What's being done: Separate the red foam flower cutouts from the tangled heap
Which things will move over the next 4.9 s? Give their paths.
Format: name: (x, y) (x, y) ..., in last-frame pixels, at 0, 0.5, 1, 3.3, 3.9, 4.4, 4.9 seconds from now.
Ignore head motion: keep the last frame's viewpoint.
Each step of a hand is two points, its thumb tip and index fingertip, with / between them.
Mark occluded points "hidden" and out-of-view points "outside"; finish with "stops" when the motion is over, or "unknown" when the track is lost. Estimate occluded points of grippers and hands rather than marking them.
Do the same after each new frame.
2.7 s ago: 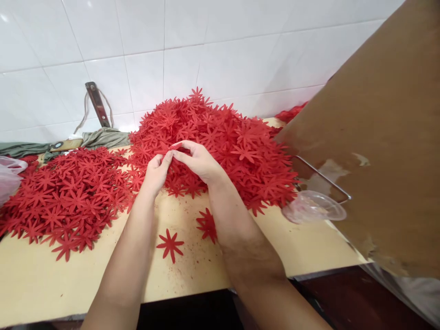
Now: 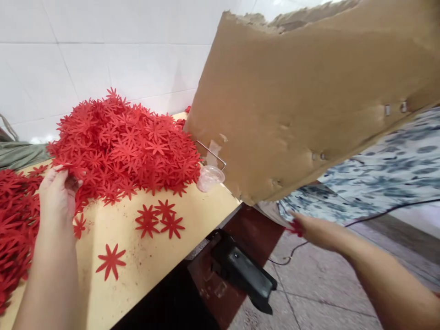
stack of red foam flowers: (70, 171) (54, 171) (55, 173) (79, 177) (108, 185) (129, 190) (126, 191)
red foam flower cutout: hidden (346, 197) (291, 249) (329, 225) (173, 198) (146, 188) (146, 190)
left hand: (73, 167)/(69, 168) (60, 172)/(54, 172) (58, 171)/(54, 171) (88, 177)/(87, 173) (111, 178)/(108, 181) (137, 186)/(132, 188) (126, 184)/(123, 190)

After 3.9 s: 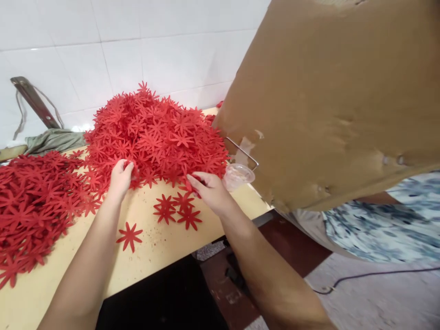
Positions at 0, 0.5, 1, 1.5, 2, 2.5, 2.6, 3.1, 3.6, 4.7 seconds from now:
stack of red foam flowers: (131, 168) (150, 174) (146, 175) (136, 180) (126, 181) (124, 179) (130, 181) (123, 179) (128, 183) (133, 180)
red foam flower cutout: (192, 185) (166, 173) (165, 176) (149, 181) (163, 178) (154, 181) (147, 184) (147, 176) (141, 186) (156, 180)
left hand: (134, 162)/(132, 165) (157, 171)/(152, 172) (147, 169)/(144, 174) (141, 184)/(137, 176) (132, 178)/(129, 180) (127, 180)/(125, 174) (132, 182)/(129, 176) (120, 173)/(123, 174) (134, 179)/(127, 182) (133, 179)/(134, 175)
right hand: (185, 176)/(195, 191) (155, 170)/(160, 178) (152, 175)/(159, 178) (138, 181)/(142, 181) (154, 170)/(158, 172) (142, 181)/(146, 180) (134, 185)/(140, 184) (135, 178)/(143, 177) (129, 188)/(134, 184) (144, 178)/(152, 179)

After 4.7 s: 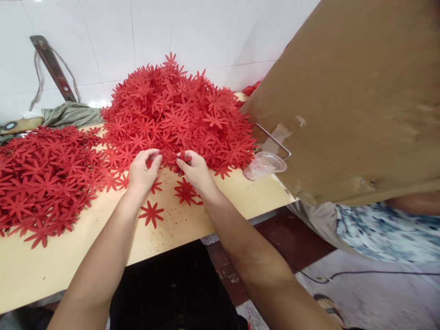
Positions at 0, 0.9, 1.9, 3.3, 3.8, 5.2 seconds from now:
left hand: (159, 157)/(159, 153) (164, 157)/(159, 162) (163, 158)/(157, 165) (164, 156)/(155, 169) stops
right hand: (171, 156)/(178, 158) (171, 160)/(173, 164) (176, 162)/(180, 152) (163, 159)/(169, 162) (183, 152)/(188, 154) (171, 156)/(176, 161)

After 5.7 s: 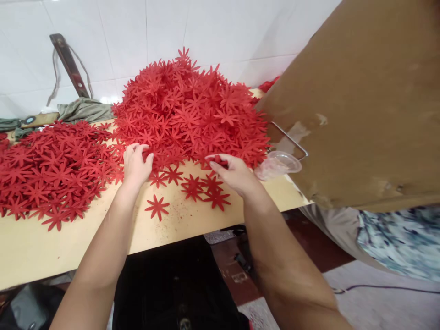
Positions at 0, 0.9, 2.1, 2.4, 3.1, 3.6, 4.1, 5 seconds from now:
stack of red foam flowers: hidden (198, 168) (173, 157) (162, 160) (159, 154) (141, 154) (147, 154) (159, 157)
left hand: (153, 156)/(151, 151) (188, 174)/(184, 170) (177, 166)/(174, 164) (169, 160)/(168, 167) (158, 155)/(154, 160) (144, 152)/(141, 158) (146, 152)/(144, 156) (162, 158)/(160, 160)
right hand: (207, 164)/(206, 161) (200, 159)/(202, 167) (179, 140)/(181, 147) (166, 133)/(171, 137) (162, 153)/(167, 157) (174, 144)/(178, 143) (165, 151)/(169, 155) (163, 152)/(166, 155)

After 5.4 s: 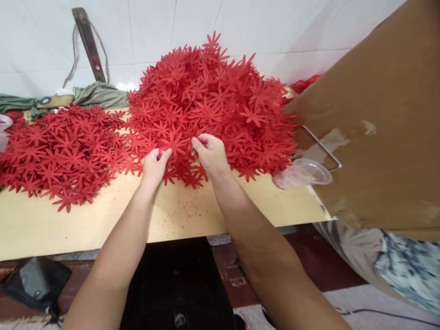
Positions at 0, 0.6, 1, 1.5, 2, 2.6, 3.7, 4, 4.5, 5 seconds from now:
stack of red foam flowers: (175, 145) (178, 150) (171, 150) (179, 154) (189, 153) (185, 151) (181, 154) (194, 149) (185, 152) (187, 148)
left hand: (171, 150)/(166, 159) (176, 154)/(170, 161) (173, 150)/(168, 153) (176, 155)/(175, 159) (183, 159)/(183, 158) (175, 154)/(166, 163) (173, 148)/(175, 151) (173, 152)/(166, 138) (178, 155)/(181, 151) (182, 152)/(182, 147)
right hand: (188, 135)/(194, 146) (179, 146)/(183, 151) (198, 135)/(205, 145) (182, 154)/(184, 156) (196, 144)/(206, 149) (194, 145)/(199, 150) (184, 158)/(189, 158) (193, 150)/(202, 155) (186, 150)/(190, 156) (188, 145)/(194, 154)

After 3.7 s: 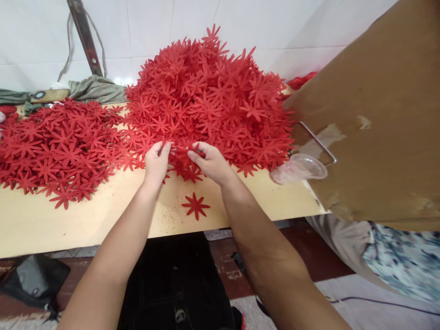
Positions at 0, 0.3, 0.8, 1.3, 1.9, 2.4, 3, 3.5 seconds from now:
stack of red foam flowers: (180, 149) (194, 144) (184, 147) (186, 143) (180, 143) (176, 148) (179, 148) (174, 149)
left hand: (172, 143)/(174, 146) (172, 148)/(166, 133) (178, 150)/(180, 146) (182, 147)/(181, 142) (186, 150)/(180, 150) (172, 148)/(168, 143) (174, 151)/(172, 144) (171, 149)/(169, 144)
right hand: (184, 154)/(189, 154) (193, 145)/(201, 150) (186, 145)/(189, 151) (188, 140)/(194, 150) (180, 142)/(185, 153) (196, 139)/(196, 134) (172, 155)/(174, 148) (189, 135)/(186, 142)

